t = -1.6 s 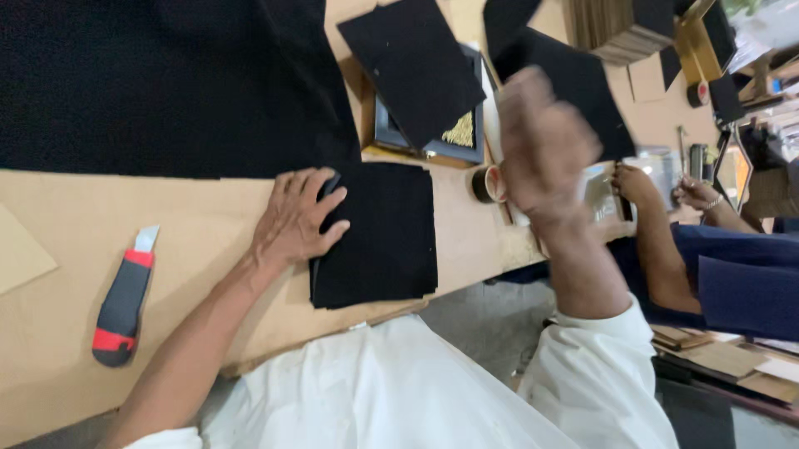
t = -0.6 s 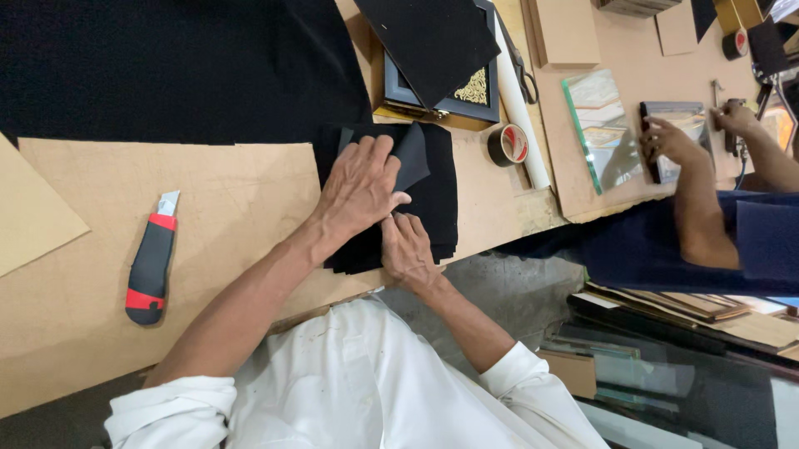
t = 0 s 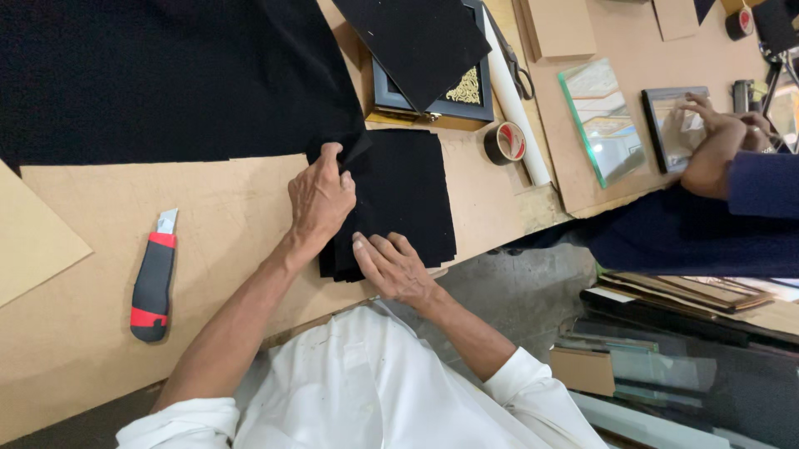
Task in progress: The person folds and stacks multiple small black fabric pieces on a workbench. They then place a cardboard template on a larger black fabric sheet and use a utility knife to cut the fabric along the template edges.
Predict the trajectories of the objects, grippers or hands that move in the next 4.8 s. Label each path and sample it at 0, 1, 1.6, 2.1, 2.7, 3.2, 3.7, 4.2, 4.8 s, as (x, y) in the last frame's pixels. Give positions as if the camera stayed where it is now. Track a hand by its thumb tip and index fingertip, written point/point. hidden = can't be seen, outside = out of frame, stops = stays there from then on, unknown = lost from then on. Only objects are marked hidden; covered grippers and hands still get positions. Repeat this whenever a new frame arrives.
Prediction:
small black fabric piece: hidden outside outside outside outside outside outside (450, 288) (391, 198)
left hand: (346, 174)/(336, 147) (335, 217)/(339, 209) (334, 212)/(339, 184) (339, 192)/(340, 165) (338, 188)/(340, 163) (338, 188)/(340, 163) (344, 180)/(347, 161) (346, 177)/(339, 147) (342, 174)/(349, 159)
right hand: (367, 256)/(358, 241) outside outside outside outside outside (618, 47)/(613, 31) (448, 208)/(415, 217) (428, 152)/(410, 150)

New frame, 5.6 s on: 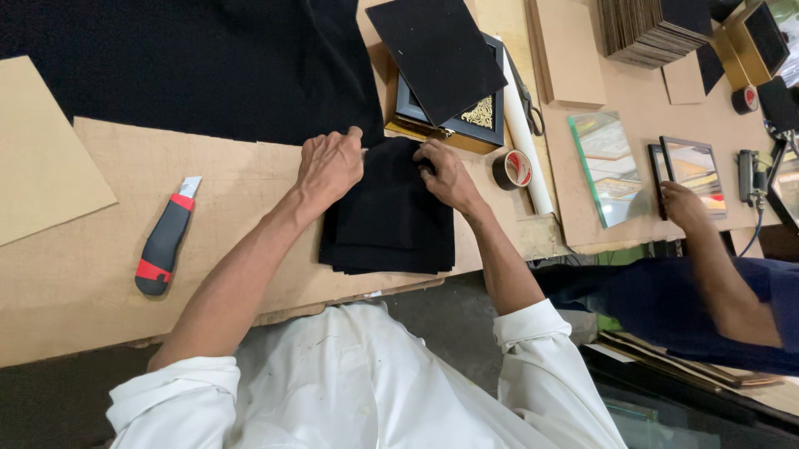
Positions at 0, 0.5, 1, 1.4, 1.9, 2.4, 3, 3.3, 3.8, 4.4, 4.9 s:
stack of black fabric squares: (387, 210) (387, 210) (387, 210) (395, 212) (395, 211) (396, 213) (395, 210) (398, 210) (401, 208) (423, 212) (645, 160)
left hand: (361, 147)/(350, 151) (363, 160)/(358, 135) (360, 161)/(353, 140) (360, 157)/(351, 142) (363, 157)/(352, 143) (365, 169)/(350, 147) (362, 164)/(340, 148) (357, 164)/(354, 161) (361, 167)/(354, 165) (357, 169)/(343, 163) (351, 180)/(340, 171)
right hand: (426, 171)/(417, 159) (431, 163)/(433, 141) (459, 227)/(485, 208) (442, 200)/(466, 181) (447, 207)/(472, 184) (440, 229)/(467, 208) (429, 231)/(475, 218) (428, 232)/(450, 227) (432, 231)/(433, 219) (464, 240)/(462, 216) (686, 177)/(686, 147)

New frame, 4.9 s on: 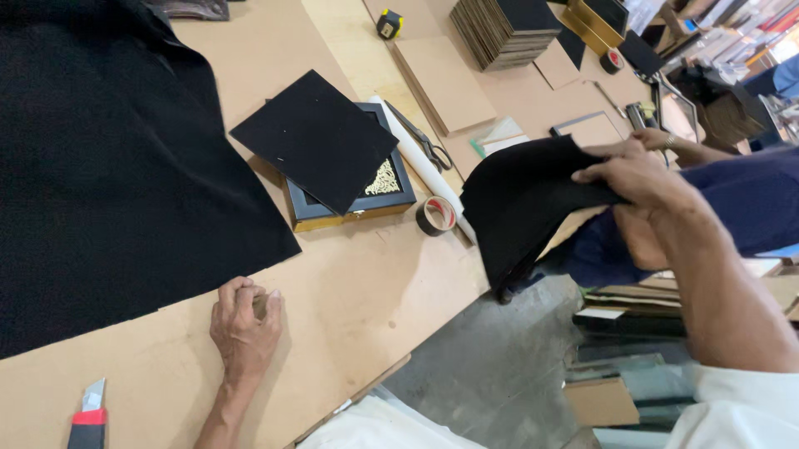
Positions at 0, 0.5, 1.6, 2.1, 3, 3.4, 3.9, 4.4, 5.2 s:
stack of black fabric squares: (531, 200) outside (311, 37) stops
stiff black square board: (315, 138) (315, 138) (315, 138) (316, 143) (331, 45) (331, 26) (317, 34) stops
large black fabric sheet: (119, 175) (119, 175) (119, 175) (119, 175) (119, 175) (119, 175) (119, 175) outside outside
left hand: (277, 296)/(262, 293) (265, 298)/(256, 299) (254, 294)/(246, 294) (269, 291)/(259, 293) (269, 292)/(258, 295) (265, 297)/(256, 297) (264, 287)/(255, 286) (245, 290)/(233, 283) outside
right hand: (577, 181)/(567, 154) outside (382, 64)/(391, 46) (373, 157)/(388, 131) (395, 82)/(394, 76) (354, 54)/(362, 54) (388, 41)/(403, 32) (271, 267)/(275, 239) outside

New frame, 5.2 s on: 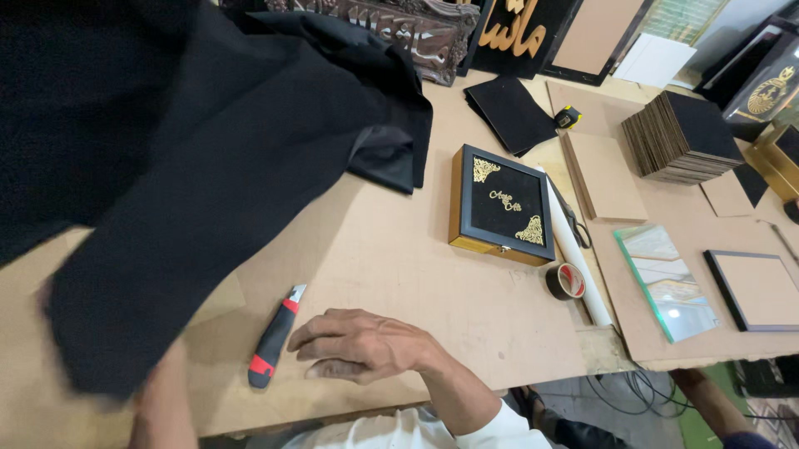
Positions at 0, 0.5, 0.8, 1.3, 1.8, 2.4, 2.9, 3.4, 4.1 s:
large black fabric sheet: (206, 156) (190, 152) (203, 133) (209, 178) (174, 180) (193, 164) (206, 152) (194, 162) (191, 181)
tan square cardboard template: (215, 297) (215, 297) (215, 297) (215, 297) (154, 302) (161, 298) (154, 275) (154, 275) (145, 287)
left hand: (188, 250)/(149, 229) (106, 324)/(78, 313) (261, 306)/(254, 289) (410, 333)/(424, 306) (161, 323)/(64, 322) (100, 320)/(58, 297) outside outside (152, 342)/(99, 331)
right hand: (321, 373)/(310, 358) (338, 288)/(336, 284) (342, 338)/(335, 331) (403, 257)/(401, 230) (409, 217)/(407, 200) (435, 178)/(442, 178) (452, 152)/(451, 143) (433, 165)/(430, 158) (215, 322)/(235, 281)

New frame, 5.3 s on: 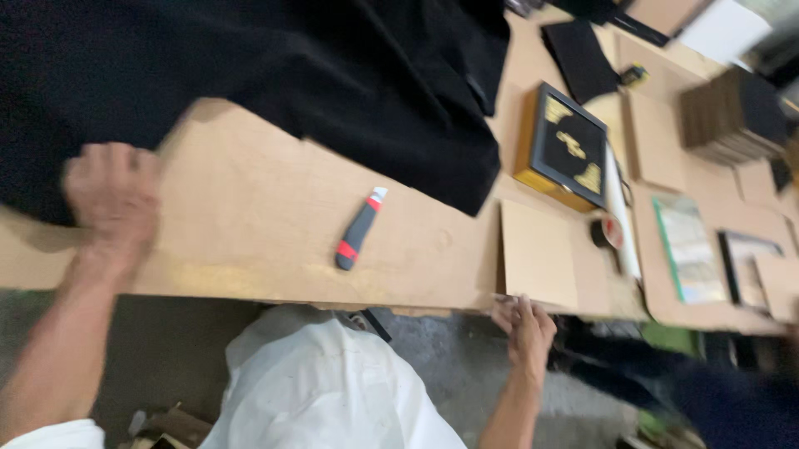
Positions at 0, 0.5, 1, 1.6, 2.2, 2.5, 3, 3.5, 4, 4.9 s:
large black fabric sheet: (250, 62) (275, 66) (279, 55) (251, 73) (138, 96) outside (197, 97) (225, 130) (223, 97) (193, 152)
tan square cardboard template: (538, 254) (518, 232) stops
left hand: (143, 177)/(139, 167) (324, 222)/(323, 211) (79, 168)/(40, 157) outside outside outside outside outside (184, 251)/(134, 222) (289, 270)/(266, 229)
right hand: (523, 302)/(514, 301) (368, 244)/(373, 196) (355, 169)/(347, 160) (391, 160)/(364, 157) (373, 147)/(370, 115) outside (343, 120)/(342, 105) (357, 157)/(365, 129) (375, 75)/(372, 54) (379, 171)/(387, 137)

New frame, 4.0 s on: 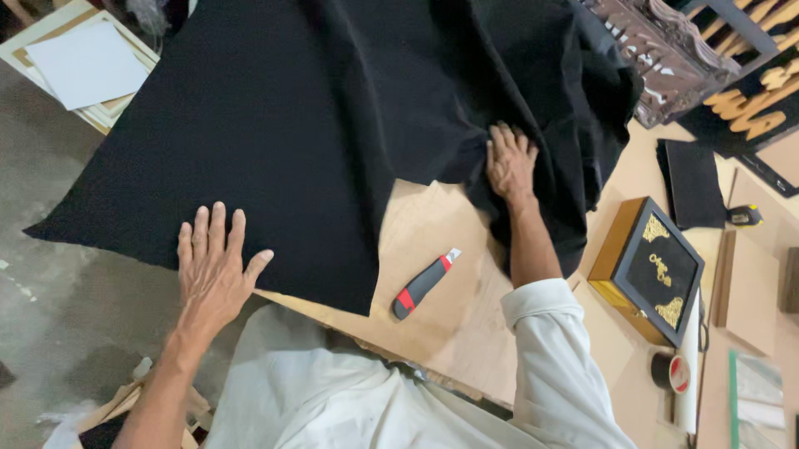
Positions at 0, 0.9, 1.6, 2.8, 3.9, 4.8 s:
large black fabric sheet: (350, 125) (311, 169) (443, 141) stops
tan square cardboard template: (605, 343) (605, 343) (585, 352) (609, 346) (664, 318) (348, 217)
left hand: (268, 250)/(239, 210) (352, 303)/(346, 257) (435, 391)/(457, 356) (515, 359)/(523, 320) (485, 379)/(501, 343) (286, 238)/(288, 217)
right hand: (486, 144)/(490, 125) (463, 237)/(483, 210) (557, 380)/(605, 414) (620, 405)/(628, 395) (680, 374)/(693, 362) (399, 255)/(409, 241)

